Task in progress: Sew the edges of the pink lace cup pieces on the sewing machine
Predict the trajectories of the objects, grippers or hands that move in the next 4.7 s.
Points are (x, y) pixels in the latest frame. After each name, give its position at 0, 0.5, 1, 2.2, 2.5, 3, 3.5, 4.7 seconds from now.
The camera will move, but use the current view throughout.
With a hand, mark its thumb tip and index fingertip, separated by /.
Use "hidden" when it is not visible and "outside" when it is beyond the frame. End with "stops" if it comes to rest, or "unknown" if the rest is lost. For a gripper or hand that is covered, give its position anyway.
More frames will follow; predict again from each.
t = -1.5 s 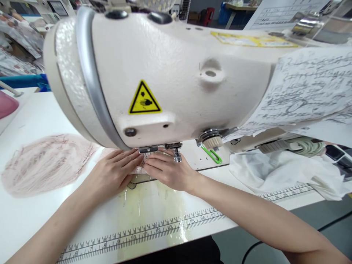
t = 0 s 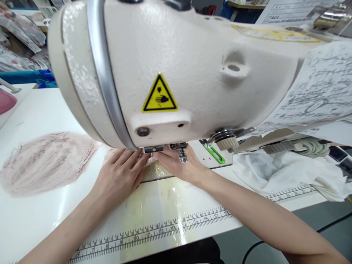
pink lace cup piece: (144, 163) (141, 159) (140, 159) (140, 173) (140, 173) (141, 172) (143, 170) (145, 164)
left hand: (145, 167)/(150, 154) (139, 167)/(149, 158) (138, 166)/(146, 157) (140, 178)/(151, 157) (136, 174)/(150, 155) (141, 174)/(149, 154) (144, 177)/(149, 154) (140, 172)/(148, 163)
right hand: (169, 151)/(154, 152) (165, 151)/(159, 157) (154, 161)/(153, 164) (146, 185)/(147, 187) (146, 185)/(146, 187) (149, 179)/(150, 182) (157, 170)/(154, 174) (161, 164)/(156, 171)

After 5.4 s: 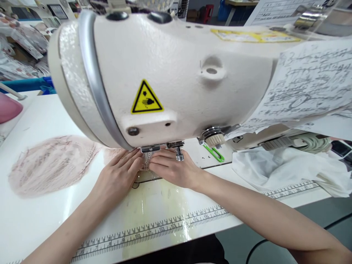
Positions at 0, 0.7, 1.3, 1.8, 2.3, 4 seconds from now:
pink lace cup piece: (143, 162) (142, 160) (119, 155) (116, 154) stops
pink lace cup piece: (53, 166) (53, 166) (53, 166) (53, 166) (53, 166) (44, 169)
left hand: (137, 167)/(144, 158) (134, 168)/(147, 155) (139, 169)/(148, 154) (140, 167)/(151, 154) (144, 167)/(149, 152) (68, 171)/(70, 175)

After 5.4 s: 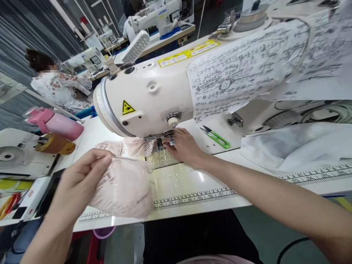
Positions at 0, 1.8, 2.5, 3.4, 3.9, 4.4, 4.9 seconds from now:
pink lace cup piece: (122, 186) (152, 169) (153, 172) (149, 160) (152, 159) stops
left hand: (122, 154)/(121, 158) (159, 160)/(161, 146) (158, 160)/(161, 147) (137, 184)/(139, 177) (152, 164)/(158, 166) (152, 163)/(157, 159) (155, 163)/(156, 159)

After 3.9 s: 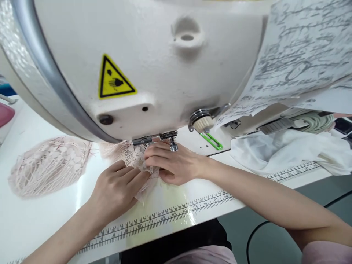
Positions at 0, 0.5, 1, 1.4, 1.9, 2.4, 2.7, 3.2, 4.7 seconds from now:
pink lace cup piece: (140, 170) (140, 168) (140, 168) (142, 167) (144, 165) (138, 167) (138, 166) (137, 163) (139, 158)
left hand: (139, 175)/(147, 177) (138, 171)/(145, 166) (142, 171)/(142, 165) (141, 171)/(147, 162) (137, 170)/(150, 159) (136, 169)/(142, 163) (133, 167)/(140, 161) (134, 163)/(140, 156) (140, 164)/(146, 148)
right hand: (161, 166)/(150, 166) (156, 166)/(151, 169) (154, 165)/(150, 169) (158, 158)/(155, 162) (157, 155)/(154, 159) (152, 161)/(149, 167) (153, 157)/(149, 164) (153, 153)/(150, 158) (152, 145)/(153, 150)

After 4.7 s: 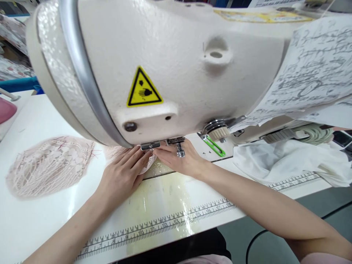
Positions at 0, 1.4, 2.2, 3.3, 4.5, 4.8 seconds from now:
left hand: (144, 167)/(151, 152) (138, 170)/(145, 165) (136, 168)/(146, 154) (144, 171)/(148, 152) (137, 170)/(147, 156) (135, 169)/(148, 154)
right hand: (157, 149)/(157, 153) (150, 162)/(149, 165) (154, 161)/(149, 169) (161, 153)/(161, 160) (161, 151)/(155, 157) (160, 155)/(152, 159)

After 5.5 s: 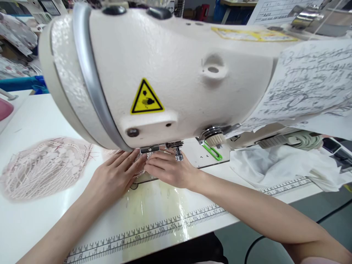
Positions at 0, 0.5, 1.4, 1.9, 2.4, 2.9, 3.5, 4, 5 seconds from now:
pink lace cup piece: (141, 164) (142, 162) (144, 160) (141, 157) (112, 155) (110, 155) (106, 151) (106, 151) (105, 147)
left hand: (137, 169)/(147, 157) (141, 169)/(146, 154) (143, 168)/(149, 153) (142, 170)/(150, 156) (142, 169)/(146, 155) (142, 169)/(146, 155) (141, 169)/(147, 155) (142, 168)/(148, 154) (140, 167)/(143, 150)
right hand: (154, 162)/(149, 168) (158, 159)/(152, 165) (157, 153)/(157, 157) (156, 160)/(150, 156) (153, 166)/(148, 160) (154, 163)/(147, 156) (153, 164)/(148, 153) (153, 163)/(147, 151) (154, 156)/(156, 154)

